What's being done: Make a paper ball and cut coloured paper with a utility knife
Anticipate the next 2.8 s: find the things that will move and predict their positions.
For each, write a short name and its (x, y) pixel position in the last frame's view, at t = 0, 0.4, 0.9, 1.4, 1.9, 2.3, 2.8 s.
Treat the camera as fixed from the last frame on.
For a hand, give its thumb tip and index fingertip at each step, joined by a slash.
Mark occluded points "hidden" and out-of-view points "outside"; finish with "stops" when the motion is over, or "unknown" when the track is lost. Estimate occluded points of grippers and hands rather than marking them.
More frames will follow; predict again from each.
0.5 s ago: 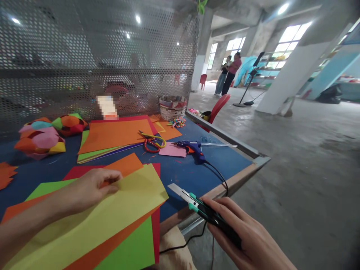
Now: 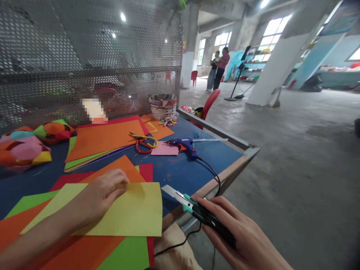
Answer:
yellow paper sheet: (101, 210) (105, 211) (103, 211) (78, 228) stops
black and green utility knife: (202, 214) (204, 210) (203, 211) (191, 213) (183, 214) (183, 214) (180, 219)
left hand: (128, 185)/(128, 188) (149, 209)/(151, 186) (141, 192)/(138, 191) (124, 189)/(114, 203) (121, 188)/(120, 195) (122, 188)/(121, 195) (121, 190)/(130, 181)
right hand: (207, 223)/(194, 202) (208, 221)/(196, 201) (207, 219)/(195, 199) (197, 222)/(186, 202) (191, 223)/(179, 204) (192, 222)/(180, 203) (192, 226)/(175, 208)

